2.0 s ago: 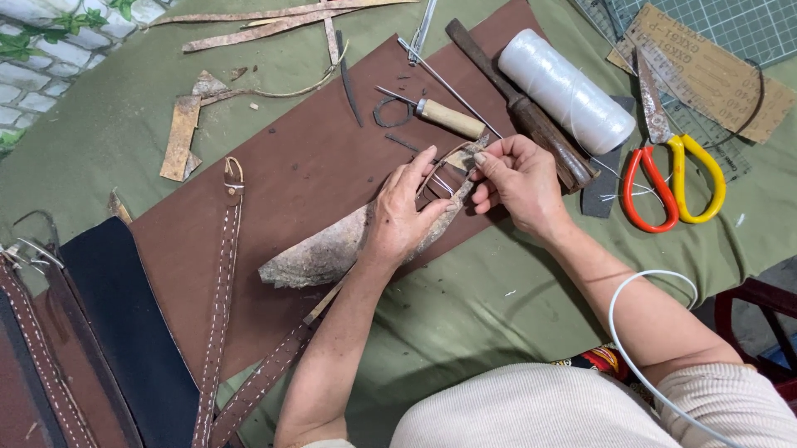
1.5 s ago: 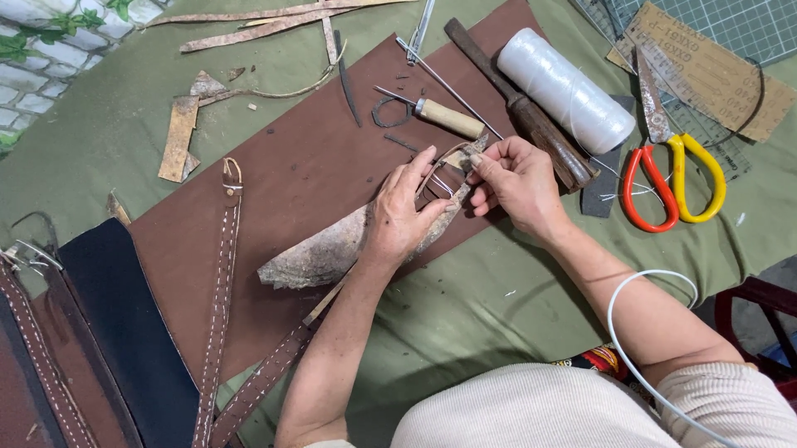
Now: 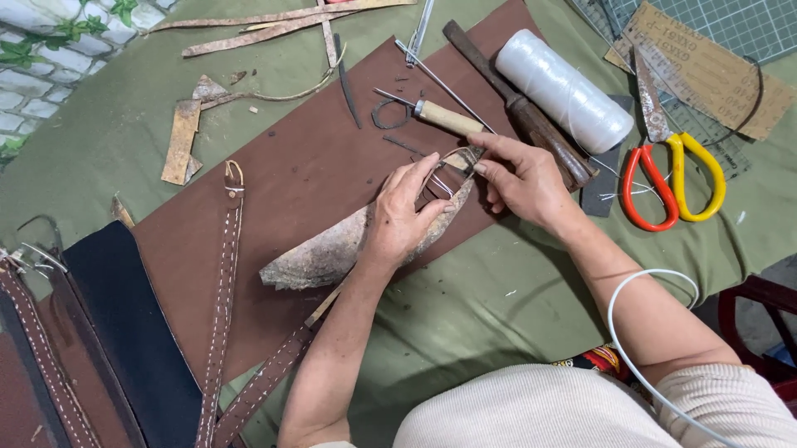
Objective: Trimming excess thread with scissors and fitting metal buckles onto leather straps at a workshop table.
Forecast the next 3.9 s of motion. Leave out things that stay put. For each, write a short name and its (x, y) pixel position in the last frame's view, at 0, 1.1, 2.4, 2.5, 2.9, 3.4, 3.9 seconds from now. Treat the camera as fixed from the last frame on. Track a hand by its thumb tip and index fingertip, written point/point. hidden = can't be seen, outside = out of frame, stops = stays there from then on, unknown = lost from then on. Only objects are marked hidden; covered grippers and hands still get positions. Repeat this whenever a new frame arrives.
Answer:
right hand: (478, 164)/(470, 144) (474, 165)/(464, 150) (459, 186)/(470, 150) (459, 184)/(467, 150) (460, 183)/(467, 155) (461, 185)/(471, 166) (462, 186)/(474, 167)

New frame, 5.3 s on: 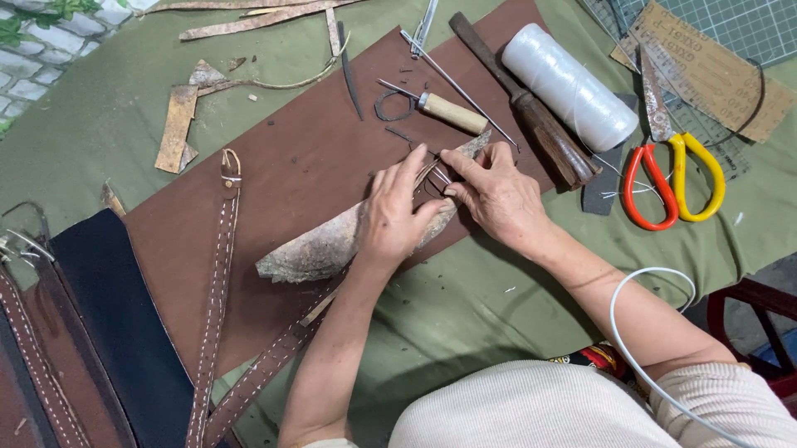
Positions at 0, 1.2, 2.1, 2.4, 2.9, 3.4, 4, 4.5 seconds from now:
scissors with red and yellow handles: (665, 146) (665, 146) (665, 146) (665, 146) (657, 143) (607, 213) (488, 243) (477, 233)
brown stitched leather belt with buckle: (290, 345) (290, 344) (300, 340) (311, 332) (297, 355) (374, 270) stops
long thin tan strip: (323, 305) (322, 305) (303, 285) (298, 282) (303, 283) (413, 178) stops
left hand: (445, 205)/(422, 143) (414, 184)/(412, 176) (411, 178)/(410, 170) (412, 180)/(411, 173) (415, 180)/(420, 181) (421, 176)/(419, 179) (413, 180)/(412, 170) (417, 179)/(404, 164)
right hand: (450, 188)/(445, 155) (451, 190)/(447, 154) (500, 175)/(501, 162) (613, 153)/(616, 149) (646, 195)/(669, 151) (596, 251)/(597, 192) (506, 254)/(474, 251) (492, 241)/(463, 236)

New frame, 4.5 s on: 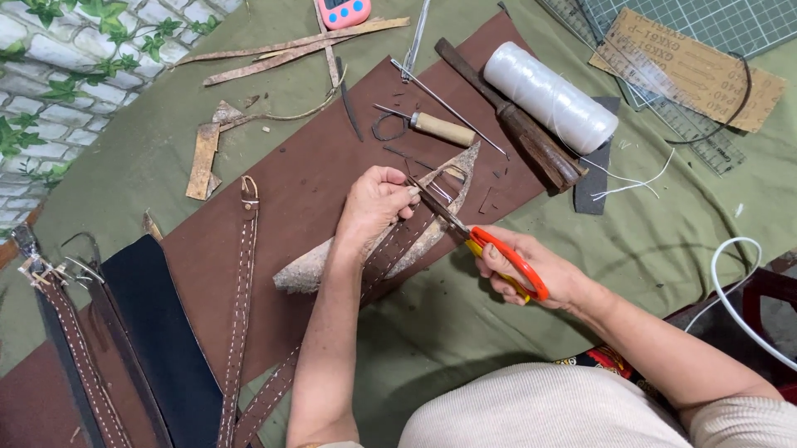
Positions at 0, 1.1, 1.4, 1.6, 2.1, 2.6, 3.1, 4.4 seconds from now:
scissors with red and yellow handles: (471, 238) (472, 238) (475, 241) (474, 241) (579, 177) (638, 135) stops
brown stitched leather belt with buckle: (374, 273) (375, 272) (375, 275) (374, 276) (334, 317) (338, 316) (344, 304) (341, 301)
long thin tan strip: (412, 190) (414, 195) (418, 199) (417, 200) (497, 301) (479, 338) stops
left hand: (414, 191)/(403, 178) (414, 197)/(402, 183) (417, 197)/(405, 181) (417, 197)/(404, 181) (482, 300)/(490, 293) (472, 218)/(424, 179) (466, 209)/(438, 183) (466, 207)/(440, 185)
right hand: (484, 244)/(460, 241) (472, 238)/(457, 249) (460, 250)/(468, 265) (459, 255)/(465, 262) (578, 200)/(591, 151) (639, 152)/(655, 136) (461, 167)/(457, 145) (461, 162)/(447, 167)

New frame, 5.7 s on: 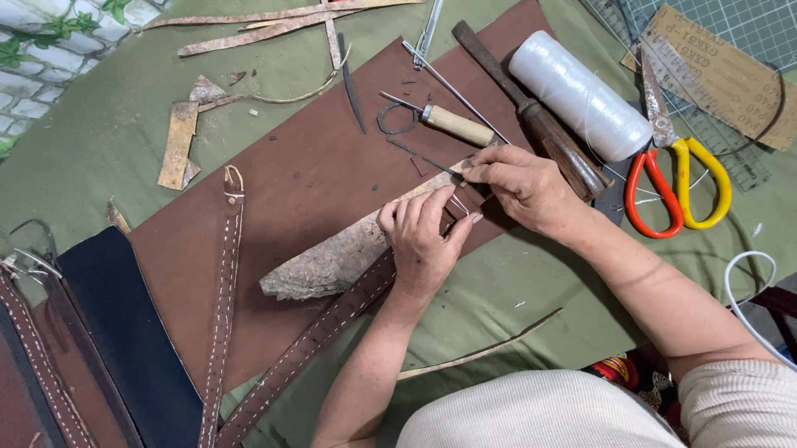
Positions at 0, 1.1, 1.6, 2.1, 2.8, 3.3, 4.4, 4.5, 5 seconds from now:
right hand: (488, 174)/(464, 178) (480, 175)/(461, 184) (479, 173)/(465, 180) (475, 177)/(461, 184) stops

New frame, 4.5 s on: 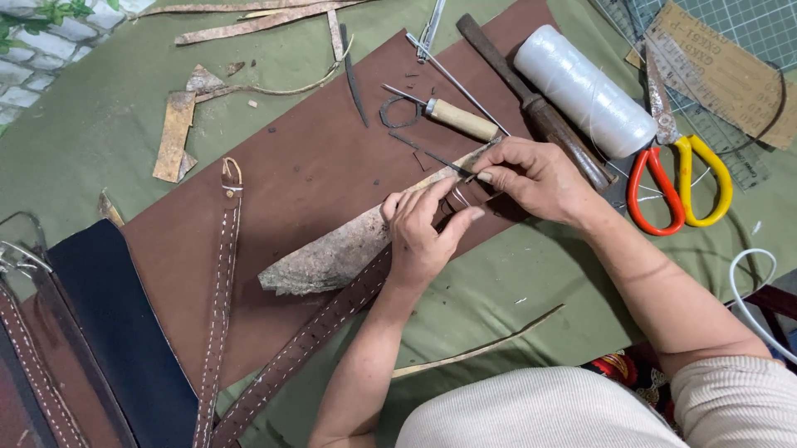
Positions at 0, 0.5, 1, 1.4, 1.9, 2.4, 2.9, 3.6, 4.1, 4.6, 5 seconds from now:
left hand: (484, 211)/(455, 177) (474, 201)/(456, 173) (473, 203)/(464, 181) (471, 203)/(460, 182) (469, 203)/(463, 184) (469, 204)/(463, 184) (469, 203)/(463, 184) (479, 215)/(453, 171) (473, 208)/(461, 186) stops
right hand: (476, 173)/(474, 167) (478, 173)/(474, 171) (479, 177)/(472, 173) (477, 179)/(471, 173) (477, 177)/(471, 175) (476, 181)/(471, 174) (473, 179)/(468, 176) (469, 208)/(459, 181) (480, 186)/(477, 179) (473, 191)/(469, 185) (469, 192)/(464, 185)

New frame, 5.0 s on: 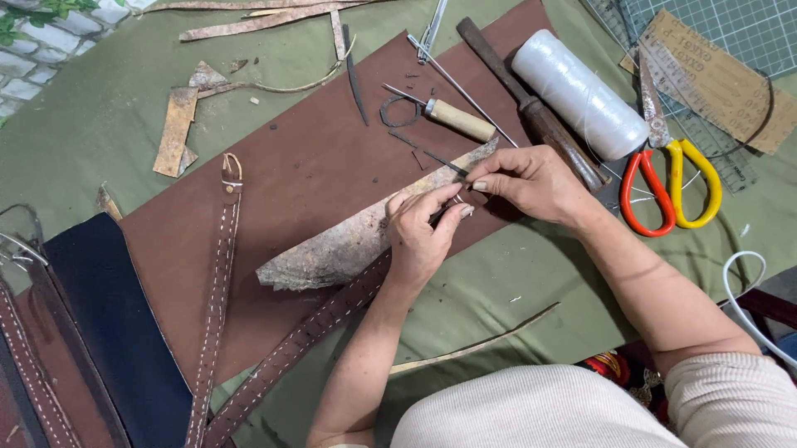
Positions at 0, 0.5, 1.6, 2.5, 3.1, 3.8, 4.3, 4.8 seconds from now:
left hand: (468, 206)/(458, 187) (466, 207)/(454, 186) (437, 188)/(430, 166) (439, 189)/(431, 167) (437, 192)/(427, 167) (423, 188)/(418, 168) (434, 192)/(423, 169) (434, 190)/(424, 168)
right hand: (466, 190)/(462, 184) (467, 185)/(464, 174) (480, 171)/(467, 162) (472, 178)/(470, 168) (457, 176)/(460, 171) (459, 183)/(464, 175) stops

